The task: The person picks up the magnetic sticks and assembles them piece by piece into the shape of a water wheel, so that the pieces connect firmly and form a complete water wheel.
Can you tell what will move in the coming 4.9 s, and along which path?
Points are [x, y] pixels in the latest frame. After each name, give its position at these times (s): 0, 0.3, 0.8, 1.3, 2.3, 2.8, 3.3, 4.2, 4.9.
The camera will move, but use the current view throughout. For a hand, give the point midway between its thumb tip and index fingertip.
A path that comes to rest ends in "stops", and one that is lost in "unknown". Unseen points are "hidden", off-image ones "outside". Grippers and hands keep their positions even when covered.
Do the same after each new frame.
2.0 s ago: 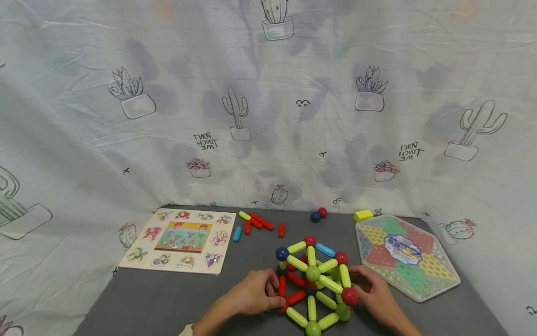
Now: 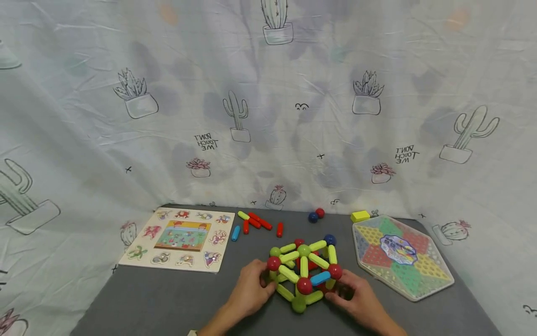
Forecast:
left hand: [274, 284] [266, 272] [266, 271] [266, 271] [269, 277] [269, 255] [274, 246] [280, 243] [282, 247]
right hand: [324, 293] [329, 274] [324, 276] [324, 277] [319, 275] [326, 260] [325, 251] [325, 249] [320, 248]

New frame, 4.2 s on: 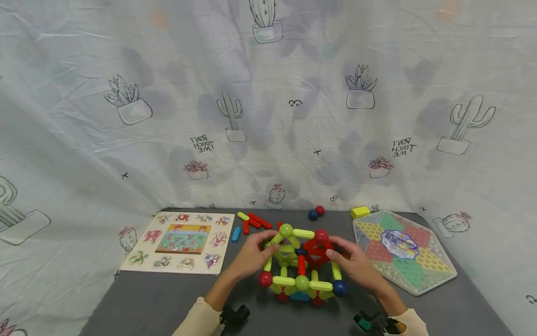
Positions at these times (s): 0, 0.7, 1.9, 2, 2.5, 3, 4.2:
blue magnetic stick: [236, 234] [236, 234] [236, 234] [236, 234] [236, 234] [236, 234] [243, 245]
left hand: [279, 243] [281, 247] [281, 263] [282, 263] [281, 264] [262, 249] [242, 246]
right hand: [325, 247] [320, 246] [312, 266] stops

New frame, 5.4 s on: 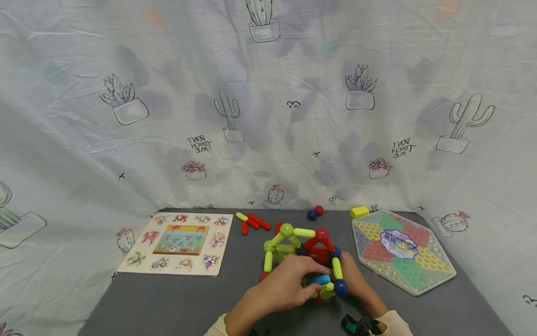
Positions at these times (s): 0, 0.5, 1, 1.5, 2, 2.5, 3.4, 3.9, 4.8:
magnetic stick-and-ball water wheel: hidden [306, 260] [303, 264] [303, 265] [303, 264] [303, 265] [304, 264] [303, 265] [294, 264]
red magnetic stick: [244, 228] [244, 228] [244, 228] [244, 228] [242, 230] [244, 236] [288, 273] [290, 274] [282, 276]
left hand: [325, 283] [309, 275] [244, 233] [244, 225] [241, 232] [241, 240] [287, 278] [277, 249] [271, 266]

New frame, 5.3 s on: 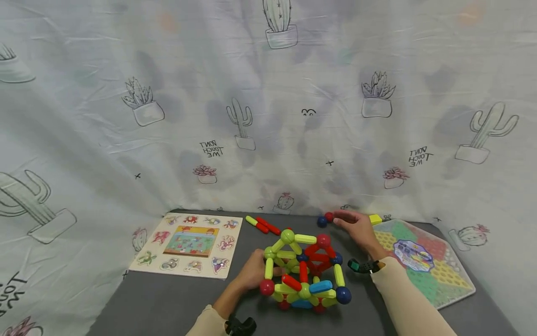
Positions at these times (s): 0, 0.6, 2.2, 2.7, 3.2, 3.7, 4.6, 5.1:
red magnetic ball: [329, 217] [329, 216] [277, 276] stops
right hand: [333, 217] [330, 215] [276, 274] [296, 265] [362, 242] [358, 234] [325, 216] [326, 220]

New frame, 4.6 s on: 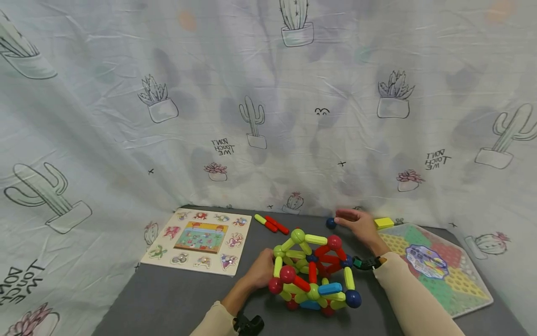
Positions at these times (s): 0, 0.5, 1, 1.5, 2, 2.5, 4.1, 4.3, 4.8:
magnetic stick-and-ball water wheel: [313, 272] [313, 272] [313, 272] [313, 273] [312, 273] [318, 274] [333, 274] stops
blue magnetic stick: [330, 288] [330, 289] [330, 289] [329, 287] [329, 288] [333, 291] [350, 290] stops
red magnetic stick: [302, 284] [302, 283] [302, 283] [301, 283] [301, 283] [306, 285] [321, 284] stops
red magnetic ball: [288, 274] [288, 275] [288, 275] [288, 275] [288, 274] [292, 276] [308, 275] stops
dark blue magnetic ball: [331, 223] [334, 223] [362, 244] [347, 284] [348, 284] [353, 287] [370, 288] stops
red magnetic stick: hidden hidden hidden hidden hidden [297, 232] [300, 239] [301, 238] [287, 254]
left hand: [284, 270] [284, 270] [285, 270] [286, 269] [286, 269] [289, 271] [298, 240] [301, 241] [288, 252]
right hand: [335, 217] [336, 222] [367, 241] [353, 279] [362, 269] unknown

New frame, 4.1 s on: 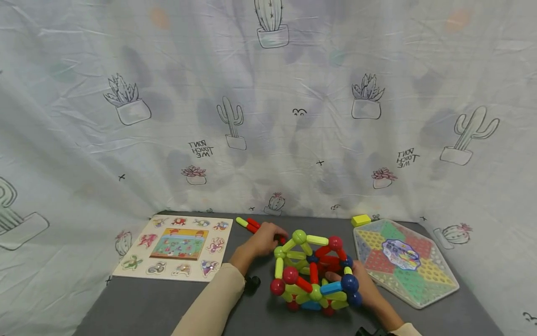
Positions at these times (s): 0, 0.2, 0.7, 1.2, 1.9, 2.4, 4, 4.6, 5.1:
magnetic stick-and-ball water wheel: [315, 273] [314, 273] [314, 273] [315, 273] [310, 270] [310, 270] [295, 272] [282, 272] [276, 277]
blue magnetic stick: [331, 287] [331, 288] [331, 287] [331, 286] hidden hidden [309, 286] [296, 286] [291, 291]
red magnetic stick: [304, 284] [304, 284] [304, 284] [304, 284] [302, 284] hidden [287, 281] [274, 284] [268, 291]
red magnetic ball: [290, 275] [290, 276] [291, 275] [290, 275] [290, 276] [302, 273] [277, 270] [264, 274] [256, 280]
dark blue magnetic ball: [350, 284] [350, 284] [349, 283] [349, 282] hidden hidden [326, 280] [313, 280] [308, 286]
red magnetic stick: [283, 240] [283, 239] [269, 255] [279, 273] [279, 273] [283, 278] [265, 280] [253, 284] [245, 290]
left hand: [281, 240] [284, 242] [270, 254] [281, 275] [282, 276] [289, 282] [267, 285] [236, 251] [250, 278]
right hand: [327, 272] [327, 271] [325, 269] [342, 273] [299, 289] [303, 292] [313, 277] [303, 279] [291, 247]

